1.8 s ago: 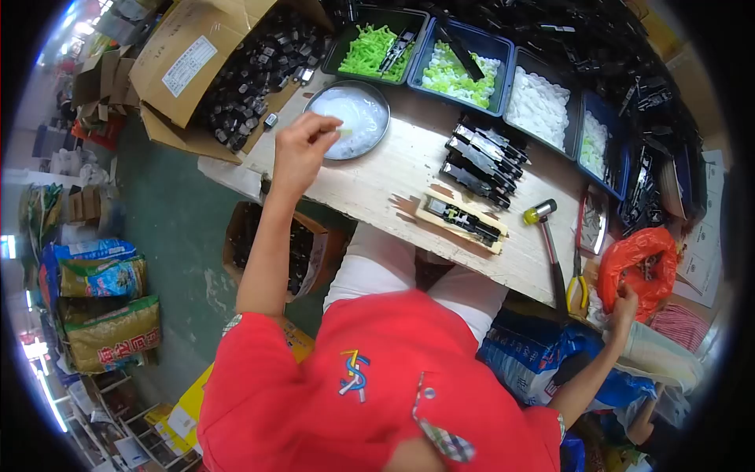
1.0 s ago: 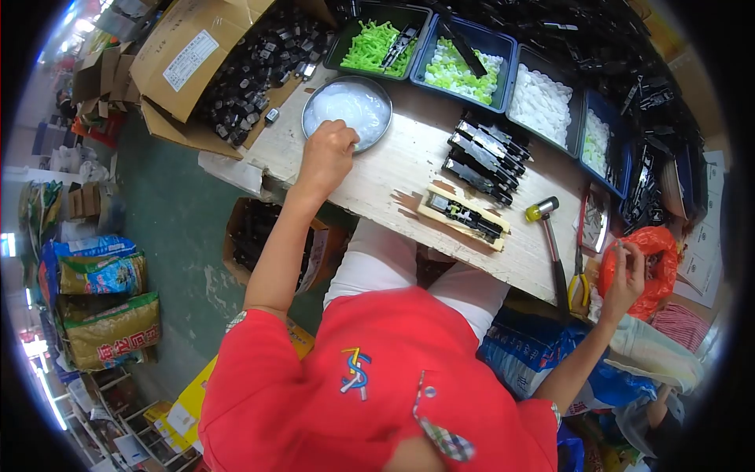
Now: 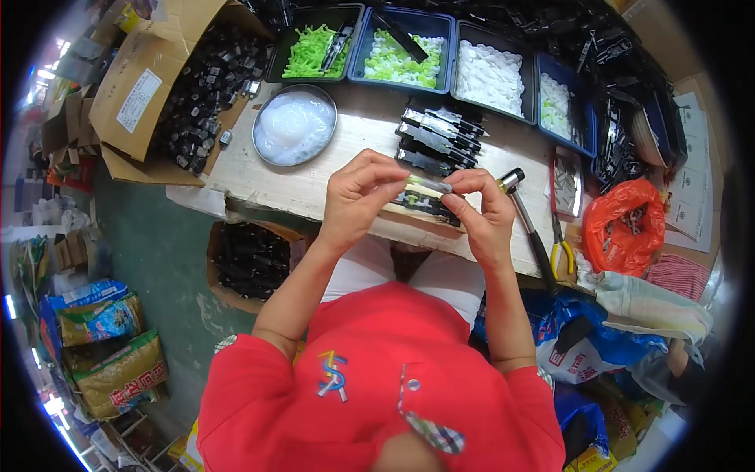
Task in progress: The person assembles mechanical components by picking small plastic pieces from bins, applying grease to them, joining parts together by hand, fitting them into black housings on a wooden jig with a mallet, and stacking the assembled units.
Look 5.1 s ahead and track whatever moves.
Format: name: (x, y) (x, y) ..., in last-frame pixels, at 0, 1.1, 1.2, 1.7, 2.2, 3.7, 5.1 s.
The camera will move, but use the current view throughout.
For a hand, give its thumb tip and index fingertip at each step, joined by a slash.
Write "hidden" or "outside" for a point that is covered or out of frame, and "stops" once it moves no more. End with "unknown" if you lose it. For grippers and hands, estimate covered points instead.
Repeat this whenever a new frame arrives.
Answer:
black housing cover: hidden hidden hidden hidden hidden (577, 102) (406, 197)
green plastic rod: (414, 179) (434, 200) (435, 200) (433, 202) (434, 204) hidden hidden
left hand: (400, 185)/(406, 174) (420, 206)/(423, 189) (424, 209)/(426, 192) (425, 210)/(427, 193) (424, 210)/(424, 200) (422, 211)/(431, 206) (392, 206)/(397, 177)

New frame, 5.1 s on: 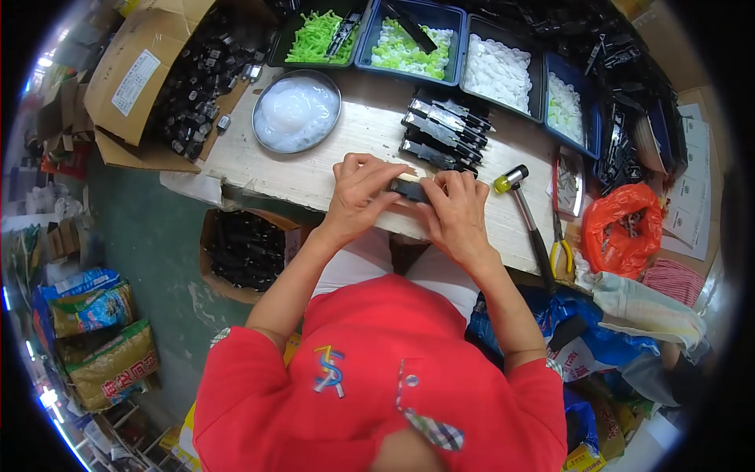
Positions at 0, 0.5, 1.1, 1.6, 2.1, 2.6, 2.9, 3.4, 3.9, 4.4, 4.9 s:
yellow-faced mallet: (530, 221) (530, 221) (510, 208) (481, 218) (481, 217) (465, 185) (464, 174) (437, 171) (435, 165) (495, 177) (524, 200)
black housing with mechanism: (415, 196) (415, 196) (415, 196) (415, 196) (415, 196) (415, 196) (415, 196) (415, 196) (415, 196) (434, 201) (463, 114)
black housing cover: (412, 189) (418, 191) (436, 197) (437, 197) (429, 194) (428, 193) (433, 195) (422, 188) (420, 188) (435, 197) (463, 110)
left hand: (397, 198)/(403, 168) (395, 196)/(416, 178) (389, 198)/(434, 200) (397, 200)/(432, 201) (395, 199)/(430, 183) (395, 194)/(424, 157) (398, 202)/(418, 173) (428, 246)/(440, 222) (424, 242)/(437, 223) (410, 205)/(422, 174) (448, 115)/(458, 105)
right hand: (425, 206)/(425, 183) (435, 205)/(433, 180) (512, 217)/(514, 204) (490, 227)/(493, 212) (481, 227)/(485, 221) (469, 198)/(468, 183) (462, 185)/(466, 182) (436, 187)/(441, 184) (443, 180)/(447, 172) (489, 189)/(490, 174) (533, 191)/(535, 174)

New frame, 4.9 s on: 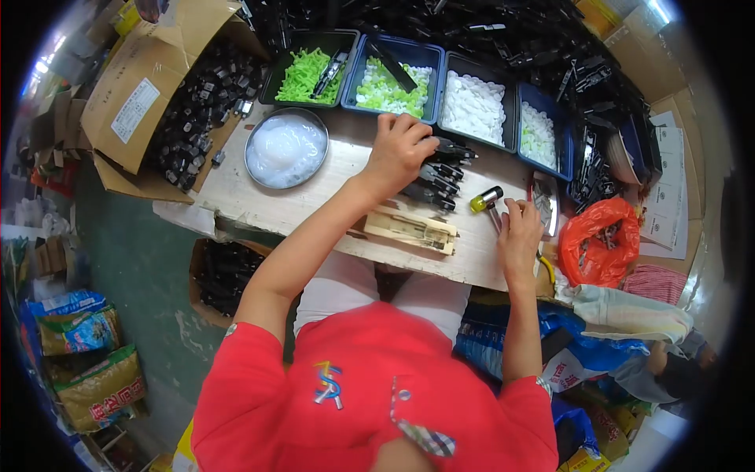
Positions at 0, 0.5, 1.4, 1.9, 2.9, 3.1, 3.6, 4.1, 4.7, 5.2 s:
yellow-faced mallet: (499, 225) (506, 241) stops
long black housing: (393, 67) (387, 58) (410, 222) (430, 228) (418, 230) stops
small square metal cap: (218, 158) (218, 158) (230, 172) (366, 200) (389, 221) (383, 219) stops
green and white plastic wheel: hidden hidden hidden hidden hidden hidden hidden (390, 79) (410, 99) (414, 216)
small metal pin: hidden hidden hidden hidden hidden hidden hidden hidden (545, 196) (426, 212)
left hand: (427, 152)/(436, 143) (350, 141)/(352, 130) (221, 169)/(231, 163) (356, 201)/(362, 192) (388, 217)/(382, 211) (393, 184)/(384, 177) (405, 102)/(402, 91) (399, 86)/(397, 80) (411, 103)/(418, 93) (414, 223)/(418, 202)
right hand: (508, 216)/(509, 201) (425, 85)/(396, 72) (424, 237)/(410, 213) (384, 244)/(383, 216) (477, 203)/(471, 198) (545, 206)/(545, 198) (555, 204)/(554, 200) (554, 209)/(553, 202) (547, 201)/(545, 195) (436, 210)/(433, 210)

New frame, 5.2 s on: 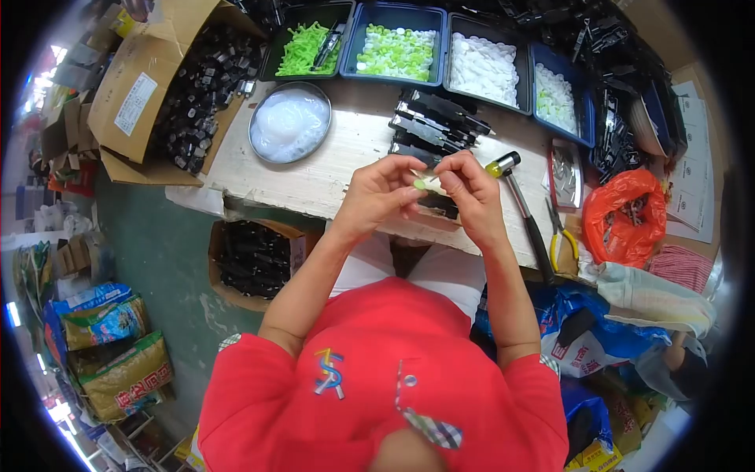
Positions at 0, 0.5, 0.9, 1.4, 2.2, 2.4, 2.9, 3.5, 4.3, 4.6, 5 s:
green and white plastic wheel: (420, 183) (419, 183) (408, 183) (417, 189) (409, 192) stops
white plastic wheel: hidden hidden hidden hidden hidden hidden hidden (496, 68) (424, 184) (424, 205) (423, 204)
left hand: (419, 190)/(424, 167) (419, 191)/(423, 168) (404, 191)/(409, 175) (404, 191)/(409, 174) (403, 192)/(399, 175) (428, 150)/(422, 138) (474, 77)/(477, 73) (497, 67)/(496, 64) (416, 187)/(418, 178) (420, 208)/(420, 202) (415, 211)/(415, 204)
right hand: (442, 175)/(440, 175) (429, 181)/(427, 179) (418, 185)/(419, 180) (423, 189)/(425, 185) (470, 173)/(472, 166) (561, 175)/(563, 167) (563, 182)/(565, 177) (570, 183)/(570, 175) (563, 178)/(561, 172) (456, 189)/(455, 183) (431, 188)/(434, 180)

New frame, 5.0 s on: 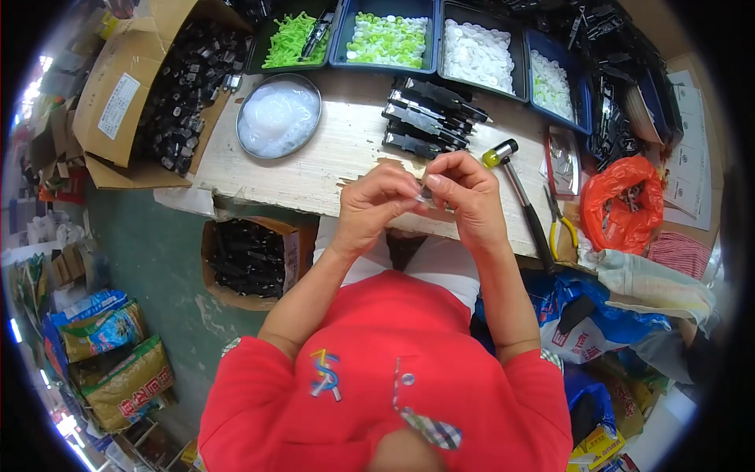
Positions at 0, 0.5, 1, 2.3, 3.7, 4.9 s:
left hand: (413, 203)/(414, 197) (400, 193)/(402, 187) (398, 198)/(403, 175) (536, 93)/(537, 95) (406, 191)/(404, 188) (406, 200)/(407, 188)
right hand: (430, 179)/(432, 170) (422, 191)/(420, 182) (423, 194)/(421, 189) (558, 160)/(560, 153) (445, 173)/(439, 170) (426, 205)/(428, 197)

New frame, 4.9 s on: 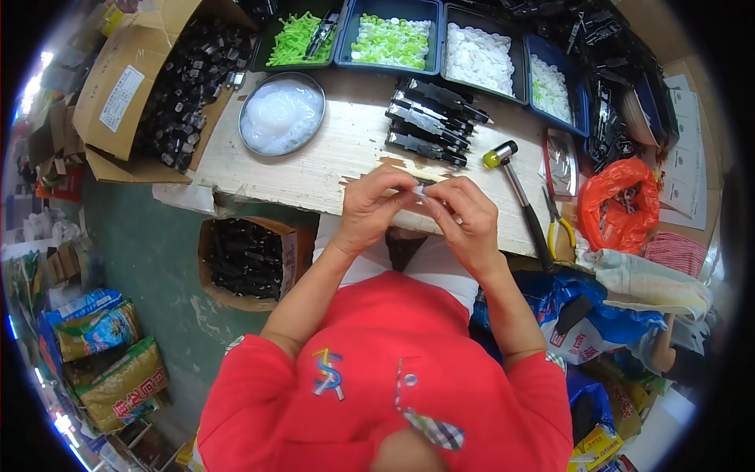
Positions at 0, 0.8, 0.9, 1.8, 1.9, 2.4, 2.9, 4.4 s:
left hand: (410, 197)/(412, 185) (408, 191)/(407, 186) (407, 191)/(406, 186) (416, 192)/(418, 183) (417, 193)/(420, 185) (371, 132)/(371, 125) (288, 54)/(298, 47) (266, 149)/(271, 136)
right hand: (430, 202)/(432, 194) (428, 190)/(434, 189) (429, 190)/(434, 189) (560, 168)/(560, 164) (601, 179)/(601, 176) (613, 187)/(618, 181) (611, 207)/(611, 199) (611, 202)/(616, 195)

